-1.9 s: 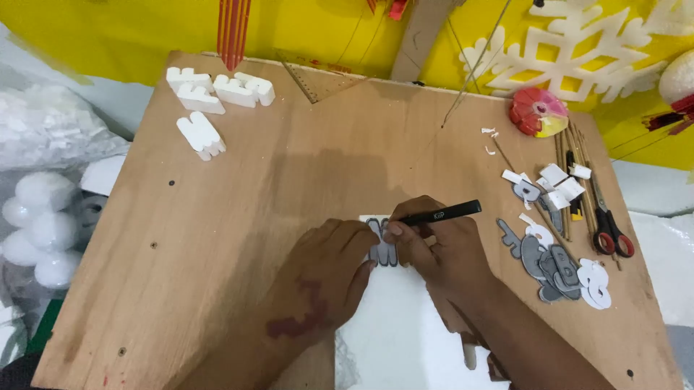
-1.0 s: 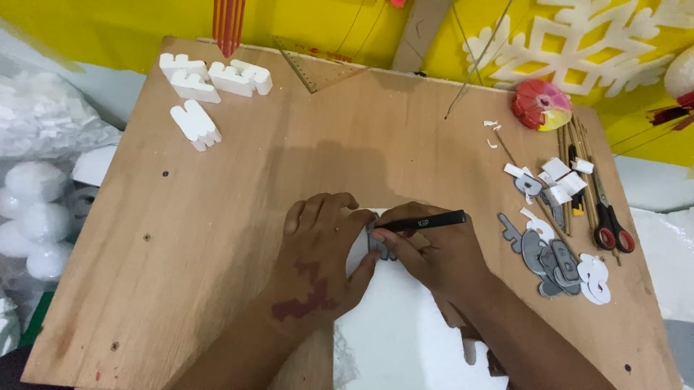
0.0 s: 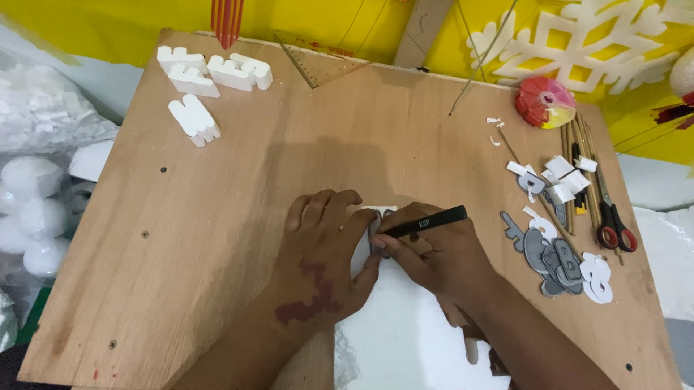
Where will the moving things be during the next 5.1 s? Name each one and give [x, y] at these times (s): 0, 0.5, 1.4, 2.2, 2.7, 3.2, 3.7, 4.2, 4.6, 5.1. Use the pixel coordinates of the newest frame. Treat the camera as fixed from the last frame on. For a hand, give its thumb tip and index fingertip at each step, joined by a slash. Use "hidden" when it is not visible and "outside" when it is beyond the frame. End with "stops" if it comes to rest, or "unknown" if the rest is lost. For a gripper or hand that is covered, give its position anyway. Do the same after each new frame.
left hand: [378, 249]/[372, 222] [378, 246]/[372, 221] [357, 245]/[371, 226] [374, 218]/[369, 220] [377, 223]/[369, 223] [375, 222]/[368, 223] [376, 223]/[367, 223] [378, 222]/[371, 222] [378, 223]/[371, 222] [379, 231]/[371, 222]
right hand: [378, 239]/[382, 243] [381, 239]/[381, 234] [379, 241]/[402, 256] [377, 240]/[373, 234] [375, 245]/[373, 239] [377, 241]/[374, 233] [374, 244]/[372, 241] [374, 247]/[376, 244] stops

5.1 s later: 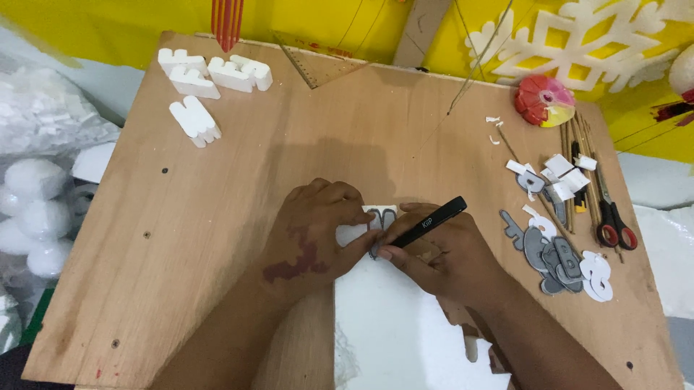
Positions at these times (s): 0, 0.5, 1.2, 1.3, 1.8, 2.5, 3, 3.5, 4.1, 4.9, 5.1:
black marker pen: [425, 224] [428, 229] [431, 223] [432, 223] [432, 223] [433, 225] [437, 226] [434, 230] [436, 232] [441, 230] [442, 234]
left hand: [377, 229]/[370, 221] [375, 233]/[368, 222] [375, 237]/[367, 222] [373, 242]/[367, 223] [370, 244]/[368, 226] [372, 244]/[371, 221] [372, 244]/[372, 222] [373, 244]/[372, 221] [371, 244]/[372, 222] [378, 247]/[383, 247] [376, 249]/[383, 249]
right hand: [379, 248]/[379, 242] [373, 253]/[375, 246] [384, 244]/[384, 237] [386, 247]/[384, 241] [387, 246]/[383, 239] [388, 249]/[385, 240] [390, 250]/[387, 246] [387, 248]/[386, 243] [391, 252]/[388, 245] stops

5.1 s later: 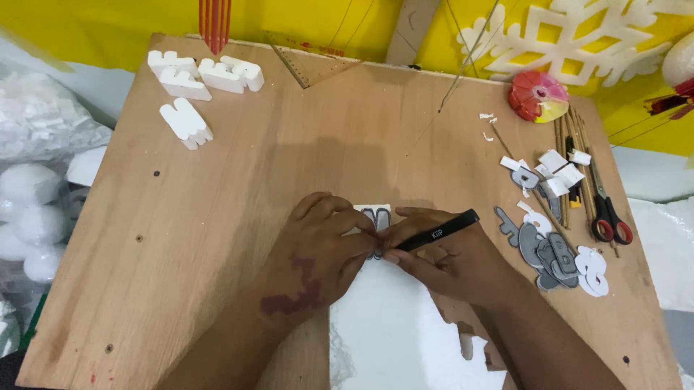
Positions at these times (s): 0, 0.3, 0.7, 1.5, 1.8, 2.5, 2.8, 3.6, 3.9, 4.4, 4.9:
black marker pen: [435, 233] [438, 233] [439, 228] [439, 229] [440, 229] [443, 233] [444, 233] [447, 233] [448, 231] [450, 226] [451, 224]
left hand: [370, 249]/[377, 249] [369, 250]/[376, 250] [363, 248]/[377, 254] [357, 246]/[376, 253] [354, 240]/[375, 255] [364, 250]/[382, 250] stops
right hand: [387, 255]/[384, 247] [388, 253]/[386, 247] [394, 250]/[388, 246] [396, 249]/[390, 246] [395, 250]/[389, 243] [396, 256]/[404, 263] [399, 255]/[410, 275] [399, 258]/[414, 277] [403, 255]/[404, 263] [403, 252]/[397, 247] [406, 249]/[396, 251]

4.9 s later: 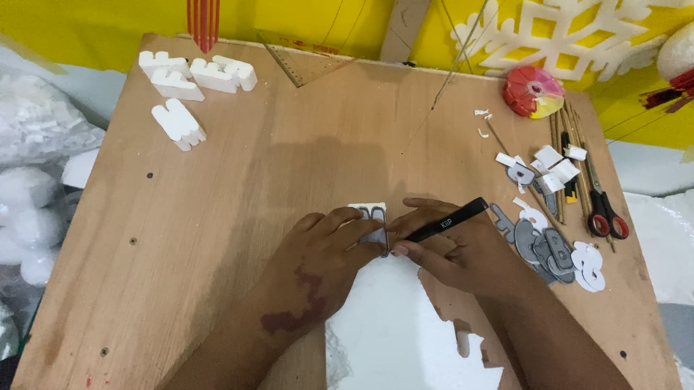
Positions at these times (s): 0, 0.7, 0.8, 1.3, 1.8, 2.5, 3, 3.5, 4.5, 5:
black marker pen: [445, 222] [445, 222] [445, 222] [490, 212] [521, 203] [522, 185] [523, 178] [507, 169] stops
gray letter M template: [373, 232] [373, 231] [373, 231] [345, 218] [298, 211] [270, 206] stops
large white foam sheet: [390, 317] [390, 317] [390, 317] [390, 317] [390, 317] [390, 317] [397, 320] [393, 319] [410, 295] [425, 278]
left hand: [357, 250]/[384, 248] [357, 248]/[384, 248] [360, 248]/[385, 246] [343, 246]/[352, 239] [298, 218]/[307, 213] [322, 235]/[332, 219] [341, 259]/[345, 221] [326, 318]/[341, 223] [267, 228]/[300, 217] [337, 219]/[352, 167]
right hand: [401, 247]/[391, 249] [401, 243]/[395, 252] [400, 241]/[394, 235] [433, 214]/[432, 214] [482, 189]/[465, 183] [653, 144]/[601, 168] [500, 186]/[507, 184] [445, 253]/[450, 241] [448, 247]/[438, 230] [457, 222]/[442, 194]

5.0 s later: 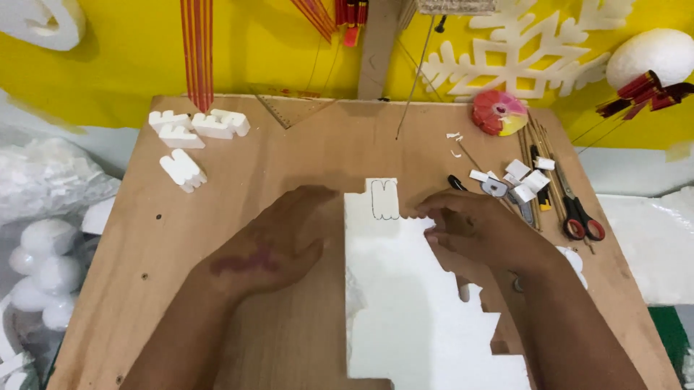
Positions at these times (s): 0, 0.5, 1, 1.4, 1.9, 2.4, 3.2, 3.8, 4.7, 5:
large white foam sheet: [410, 290] [415, 284] [414, 280] [417, 277] [414, 276] [414, 275] stops
left hand: [321, 242]/[332, 196] [343, 251]/[358, 201] [350, 261]/[356, 206] [354, 255]/[357, 202] [358, 250]/[358, 200] [361, 257]/[357, 201] [356, 256]/[360, 206] [354, 259]/[359, 209] [357, 249]/[361, 201] [360, 255]/[358, 202]
right hand: [431, 236]/[416, 212] [440, 229]/[423, 215] [439, 225]/[422, 210] [438, 220]/[425, 208] [437, 223]/[423, 208] [436, 221]/[421, 207] [435, 220]/[421, 207] stops

